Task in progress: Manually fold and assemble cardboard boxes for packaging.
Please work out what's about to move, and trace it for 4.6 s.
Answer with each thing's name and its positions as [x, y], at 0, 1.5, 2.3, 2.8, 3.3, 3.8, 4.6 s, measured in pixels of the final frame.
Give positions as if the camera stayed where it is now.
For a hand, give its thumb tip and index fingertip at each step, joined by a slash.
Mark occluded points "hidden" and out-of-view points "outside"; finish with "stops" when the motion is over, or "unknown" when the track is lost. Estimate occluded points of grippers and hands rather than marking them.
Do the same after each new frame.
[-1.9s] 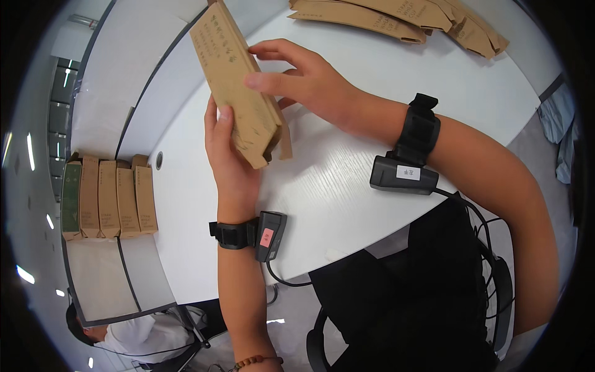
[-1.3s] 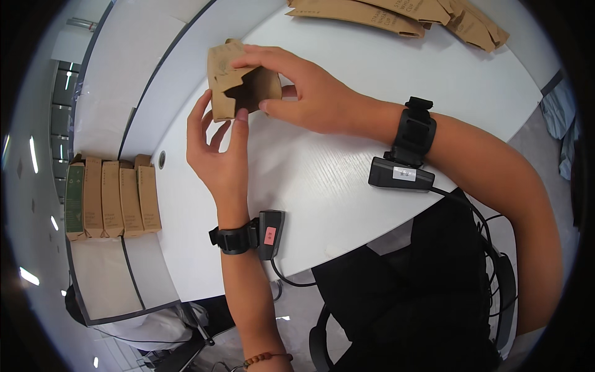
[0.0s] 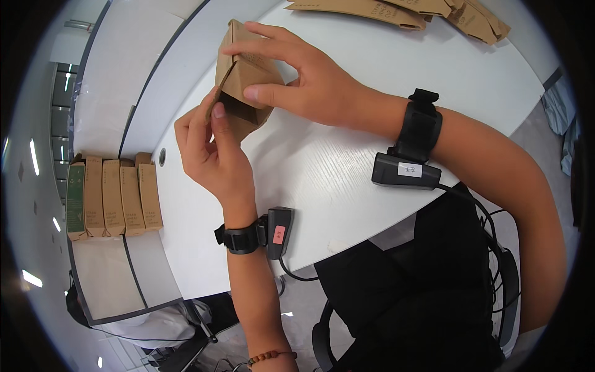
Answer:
brown cardboard box: [244, 82] [241, 76] [243, 81] [204, 94] [44, 172] [54, 195] [53, 206]
brown cardboard box: [358, 10] [358, 10] [358, 10] [358, 10] [358, 10] [358, 10] [313, 41]
left hand: [216, 106]/[217, 93] [241, 107]/[226, 105] [229, 98]/[212, 81] [214, 114]/[189, 128] [47, 191]/[41, 207] [62, 184]/[43, 199] [271, 101]/[256, 85]
right hand: [253, 93]/[238, 51] [258, 107]/[233, 60] [265, 94]/[232, 62] [278, 47]/[279, 51] [293, 53]/[298, 61] [287, 48]/[283, 30] [294, 73]/[298, 35]

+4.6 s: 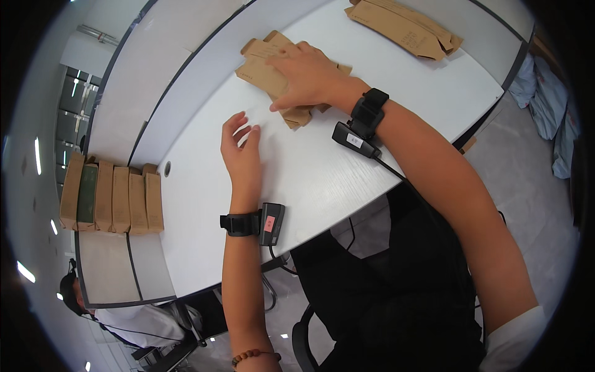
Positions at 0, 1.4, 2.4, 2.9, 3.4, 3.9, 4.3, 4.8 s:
brown cardboard box: [286, 79] [233, 111] [201, 134] [231, 102] [234, 108] [234, 101] [222, 115] [228, 115]
left hand: [259, 125]/[248, 112] [206, 123]/[219, 108] [174, 137]/[182, 120] [217, 130]/[210, 100] [233, 125]/[217, 112] [246, 129]/[228, 116] [235, 125]/[197, 122] [225, 130]/[206, 120]
right hand: [278, 102]/[283, 71] [237, 106]/[236, 105] [243, 149]/[220, 95] [250, 105]/[228, 81] [250, 105]/[248, 91] [253, 86]/[261, 85] [239, 102]/[243, 95] [239, 101]/[227, 86]

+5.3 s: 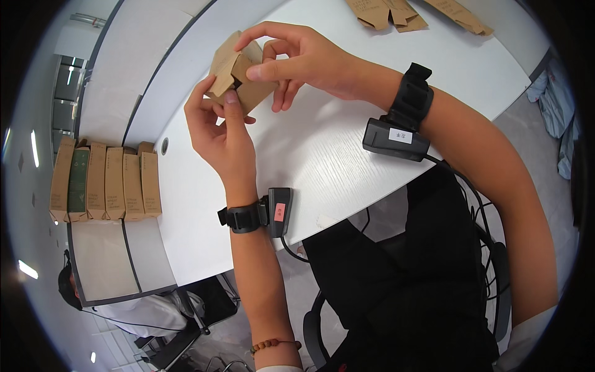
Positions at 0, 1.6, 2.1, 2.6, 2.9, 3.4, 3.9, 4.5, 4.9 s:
brown cardboard box: [240, 74] [241, 75] [245, 74] [241, 74] [241, 74] [243, 74] [249, 60] [57, 159] [66, 175]
left hand: [232, 91]/[212, 74] [239, 89]/[217, 79] [236, 88]/[225, 73] [231, 89]/[220, 75] [230, 90]/[219, 76] [232, 90]/[221, 74] [262, 95]/[223, 85] [65, 186]/[51, 196] [63, 196]/[51, 201]
right hand: [252, 72]/[240, 51] [262, 86]/[240, 58] [268, 88]/[243, 61] [266, 87]/[238, 64] [265, 88]/[238, 65] [267, 92]/[239, 64] [273, 104]/[245, 68] [285, 81]/[267, 53] [286, 80]/[263, 56]

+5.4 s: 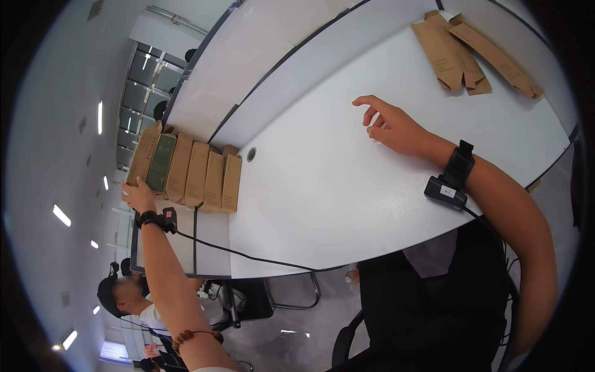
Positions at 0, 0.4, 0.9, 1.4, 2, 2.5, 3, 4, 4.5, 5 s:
brown cardboard box: [448, 54] [450, 56] [389, 93] [354, 141] [280, 134] [328, 112] [344, 90] [351, 109] [349, 116] [354, 109]
left hand: [136, 174]/[120, 179] [197, 152]/[167, 145] [361, 118]/[338, 107] [373, 143]/[335, 112] [270, 121]/[259, 116] [292, 118]/[291, 107] [344, 119]/[324, 95] [337, 123]/[333, 102] [339, 126]/[326, 102] [345, 127]/[346, 110]
right hand: [373, 129]/[355, 105] [423, 68]/[426, 34] [379, 99]/[382, 72] [358, 143]/[346, 120] [344, 157]/[343, 129] [355, 124]/[356, 114] [355, 123]/[353, 74] [371, 111]/[359, 102] [371, 124]/[344, 94] [371, 115]/[349, 88]

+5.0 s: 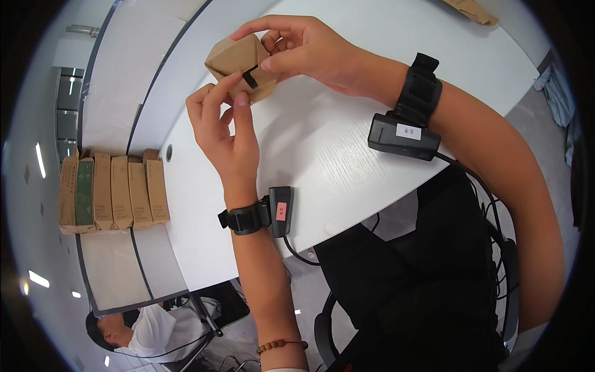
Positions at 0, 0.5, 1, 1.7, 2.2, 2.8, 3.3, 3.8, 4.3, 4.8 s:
brown cardboard box: [242, 67] [237, 62] [235, 54] [237, 59] [241, 63] [135, 122] [47, 200] [71, 189] [66, 193] [66, 193]
brown cardboard box: [472, 9] [472, 9] [472, 9] [472, 9] [472, 9] [472, 9] [472, 9] [472, 9] outside [302, 74]
left hand: [240, 93]/[237, 72] [244, 88]/[237, 86] [243, 85]/[214, 91] [248, 90]/[205, 83] [251, 93]/[206, 76] [137, 154]/[122, 161] [48, 213]/[38, 223] [67, 214]/[56, 225] [196, 144]/[158, 137] [261, 82]/[220, 74]
right hand: [268, 69]/[235, 45] [259, 73]/[228, 50] [256, 87]/[230, 64] [263, 89]/[232, 74] [263, 87]/[230, 68] [279, 52]/[266, 44] [284, 66]/[274, 58] [284, 73]/[271, 58] outside [294, 86]/[308, 51]

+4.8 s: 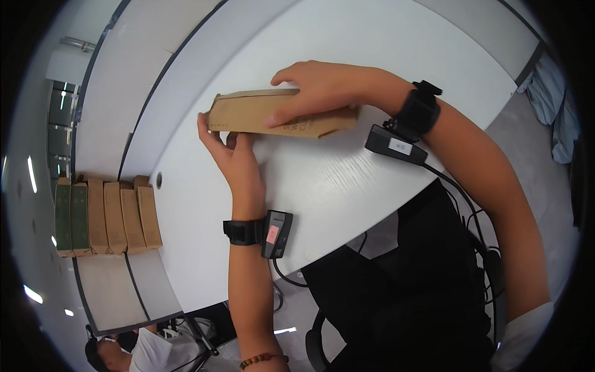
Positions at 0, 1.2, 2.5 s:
brown cardboard box: [279, 113] [254, 98] [233, 124]
left hand: [242, 120]/[204, 110] [258, 117]/[232, 96] [213, 128]/[212, 115]
right hand: [271, 126]/[286, 85] [247, 79]/[251, 66] [248, 110]/[229, 86]

